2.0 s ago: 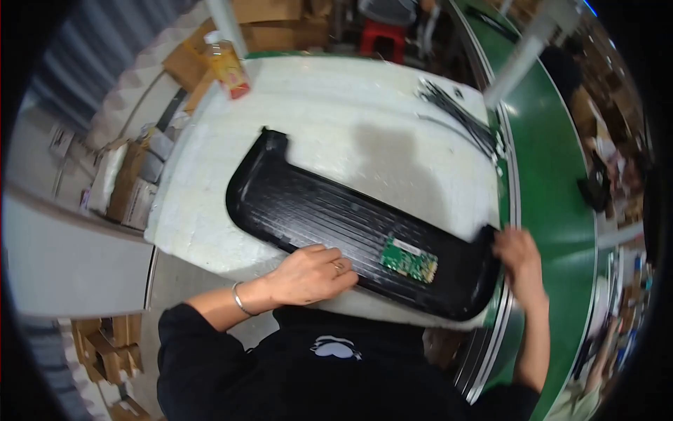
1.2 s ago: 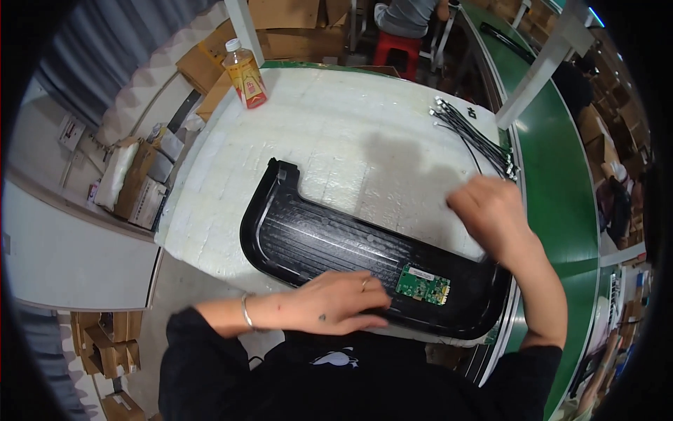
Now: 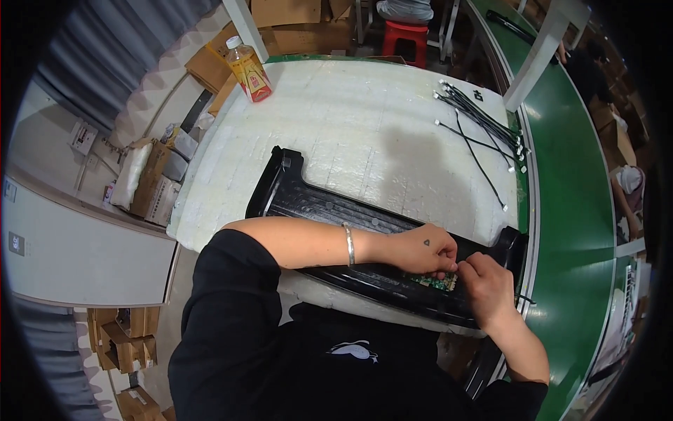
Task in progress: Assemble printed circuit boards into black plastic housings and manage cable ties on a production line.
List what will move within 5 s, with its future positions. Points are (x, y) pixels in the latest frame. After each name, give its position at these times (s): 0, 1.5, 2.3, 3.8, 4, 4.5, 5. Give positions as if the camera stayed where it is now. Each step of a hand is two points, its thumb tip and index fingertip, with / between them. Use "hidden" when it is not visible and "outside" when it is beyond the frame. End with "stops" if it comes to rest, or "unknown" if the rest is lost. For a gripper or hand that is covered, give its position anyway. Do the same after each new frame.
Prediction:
black plastic housing with circuit board: (379, 247) (401, 269) (412, 258) (584, 331) stops
black cable with white connectors: (505, 292) (512, 306) (504, 303) (580, 346) stops
black cable with white connectors: (476, 161) (476, 161) (476, 161) (505, 210) (497, 175) hidden hidden
left hand: (454, 269)/(445, 270) (407, 279)/(445, 247) (417, 282)/(452, 249) (414, 154)/(419, 143) (412, 156)/(417, 145) (420, 165)/(422, 151) (436, 173)/(435, 161)
right hand: (466, 276)/(466, 273) (476, 300)/(474, 294) (435, 324)/(441, 313) (456, 181)/(457, 176) (484, 170)/(482, 162) (549, 118)/(549, 122) (554, 130)/(558, 126)

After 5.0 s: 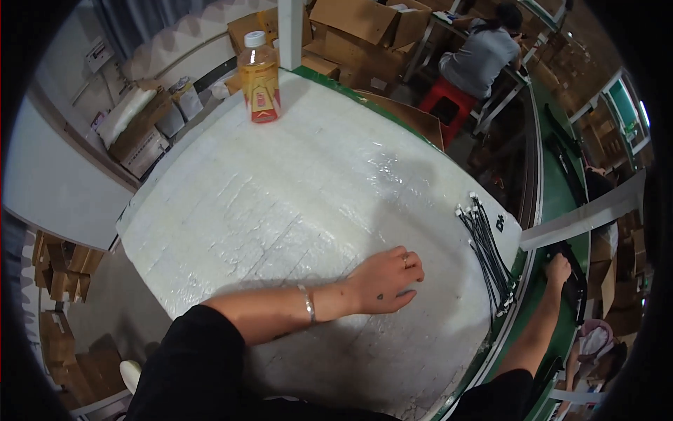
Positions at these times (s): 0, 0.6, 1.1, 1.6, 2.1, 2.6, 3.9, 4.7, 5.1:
black plastic housing with circuit board: (570, 276) outside (290, 364) (289, 399) (289, 399) (296, 377) (366, 388) (550, 351) (544, 359)
black cable with white connectors: hidden hidden outside outside outside outside outside (526, 420) outside
black cable with white connectors: hidden hidden hidden hidden hidden hidden (494, 320) (494, 320) (498, 303)
left hand: (411, 292)/(417, 281) (435, 332)/(469, 309) (294, 404)/(302, 405) (381, 418)/(365, 415) (349, 396)/(343, 384) (309, 373)/(348, 360) (315, 367)/(373, 356) (350, 329)/(379, 298) (382, 313)/(401, 292)
right hand: (548, 265)/(555, 262) outside (458, 419)/(470, 404) (392, 404)/(402, 400) (367, 403)/(368, 402) (360, 399)/(362, 399) (343, 418)/(352, 419) (538, 340)/(552, 340) (491, 243)/(492, 241)

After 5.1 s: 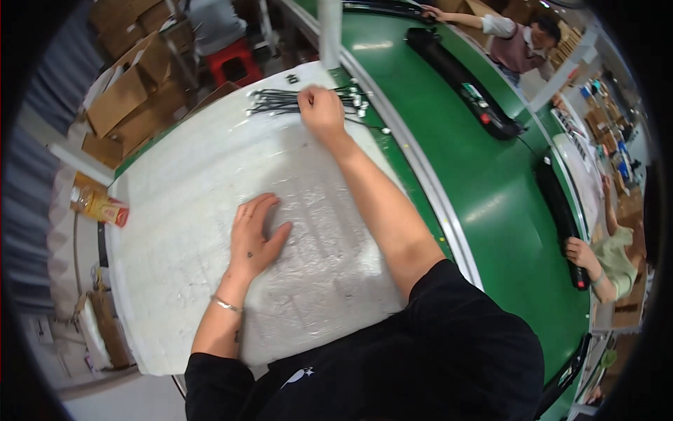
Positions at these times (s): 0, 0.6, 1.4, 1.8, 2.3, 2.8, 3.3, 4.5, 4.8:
black cable with white connectors: (342, 118) (341, 120) (314, 136) (294, 154) (303, 143) (302, 148) (304, 144) (304, 152) (298, 157)
left hand: (285, 225)/(274, 201) (286, 228)/(278, 205) (280, 236)/(273, 211) (211, 179)/(210, 166) (227, 151)/(233, 150) (227, 157)/(227, 152) (222, 156)/(223, 155) (228, 166)/(229, 159) (231, 173)/(233, 163)
right hand: (300, 100)/(301, 98) (300, 116)/(298, 110) (262, 146)/(263, 142) (246, 174)/(250, 172) (234, 157)/(240, 154) (232, 163)/(232, 160) (228, 160)/(232, 158) (248, 170)/(251, 168) (246, 172)/(251, 171)

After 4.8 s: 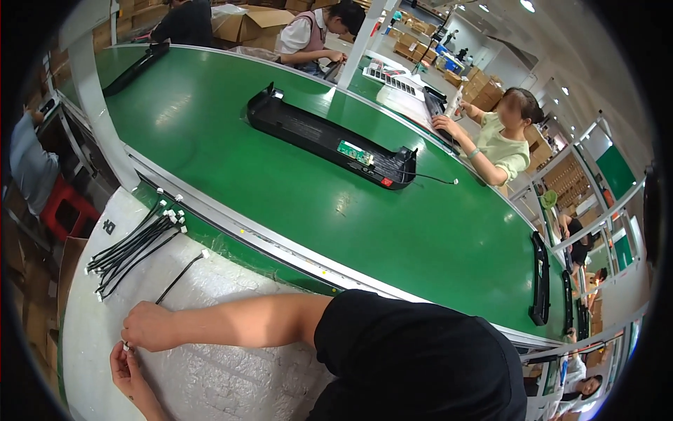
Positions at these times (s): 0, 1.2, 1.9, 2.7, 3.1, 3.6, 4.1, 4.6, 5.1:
black plastic housing with circuit board: hidden (299, 24) (299, 24) (188, 86) (187, 93) (225, 124) (233, 414) outside outside
black cable with white connectors: (161, 299) (163, 292) (161, 247) (175, 112) (186, 121) (311, 144) (384, 216) (262, 301) (266, 328)
left hand: (127, 351)/(120, 340) (134, 343)/(127, 335) (129, 333)/(127, 328) (130, 345)/(132, 345) (132, 344)/(133, 343) (128, 333)/(122, 328) outside (254, 395)/(251, 389) (238, 361)/(245, 367)
right hand: (136, 343)/(138, 338) (139, 336)/(139, 330) (144, 269)/(146, 268) (132, 133)/(135, 130) (147, 136)/(149, 133) (266, 166)/(279, 142) (331, 266)/(318, 258) (232, 340)/(223, 342) (250, 348)/(237, 354)

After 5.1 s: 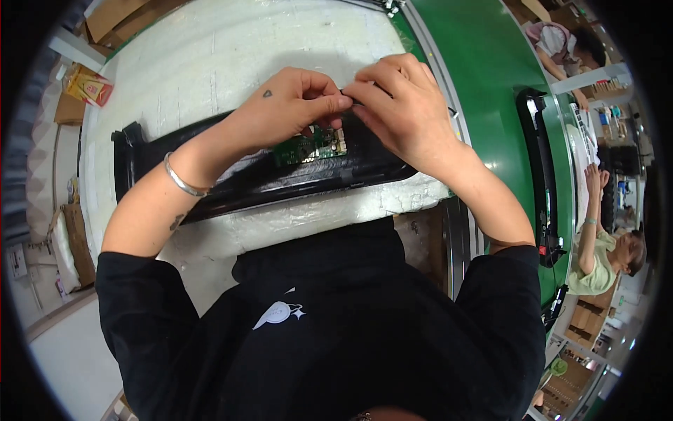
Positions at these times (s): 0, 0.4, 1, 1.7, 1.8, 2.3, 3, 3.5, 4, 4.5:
black plastic housing with circuit board: (263, 168) (263, 168) (266, 152) (345, 143) (385, 126) (545, 90) (560, 123) stops
black cable with white connectors: (405, 103) (418, 119) (409, 125) (483, 166) (510, 171) (573, 176) hidden hidden hidden (579, 193)
black cable with white connectors: hidden hidden hidden hidden hidden hidden (337, 17) (321, 3) outside (341, 29)
left hand: (350, 98)/(340, 116) (344, 128)/(329, 129) (307, 162)/(321, 117) (333, 155)/(373, 84) (345, 154)/(400, 93) (335, 82)/(344, 48) (320, 32)/(310, 18) (253, 8)/(270, 10) (263, 12)/(273, 6) (267, 21)/(274, 19)
right hand: (369, 105)/(360, 91) (369, 137)/(373, 134) (366, 146)/(370, 146) (373, 212)/(390, 204) (406, 200)/(424, 198) (533, 127)/(544, 127) (321, 14)/(320, 9) (312, 5)/(309, 3) (304, 1)/outside (290, 24)/(290, 22)

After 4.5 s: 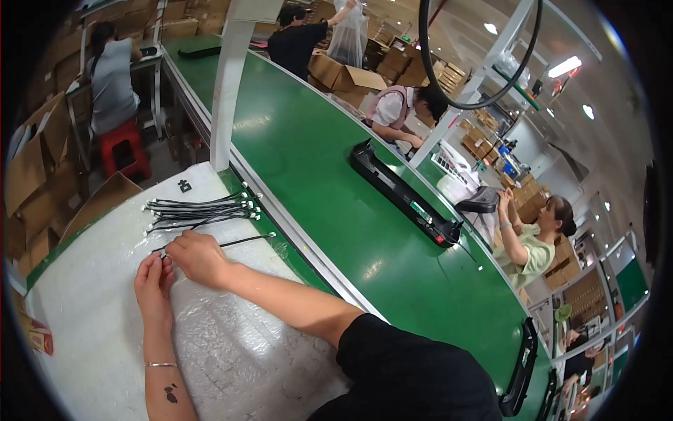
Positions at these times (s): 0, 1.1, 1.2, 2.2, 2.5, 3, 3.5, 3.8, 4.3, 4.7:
black plastic housing with circuit board: hidden hidden hidden hidden (411, 125) (411, 125) (300, 122) (319, 127) (337, 157) (273, 351)
black cable with white connectors: (219, 245) (209, 244) (208, 244) (211, 241) (215, 242) (234, 235) (284, 128) hidden hidden hidden
left hand: (157, 258)/(160, 250) (149, 255)/(153, 249) (148, 255)/(152, 249) (153, 256)/(158, 252) (157, 258)/(159, 250) (165, 250)/(167, 241) (177, 252)/(176, 244) (188, 259)/(182, 249) (193, 246)/(189, 242) (70, 353)/(61, 325)
right hand: (177, 257)/(176, 255) (168, 261)/(169, 256) (167, 262)/(169, 257) (171, 264)/(172, 257) (174, 264)/(174, 258) (189, 249)/(191, 245) (273, 133)/(280, 134) (251, 127)/(264, 121) (352, 182)/(360, 172) (432, 366)/(430, 364)

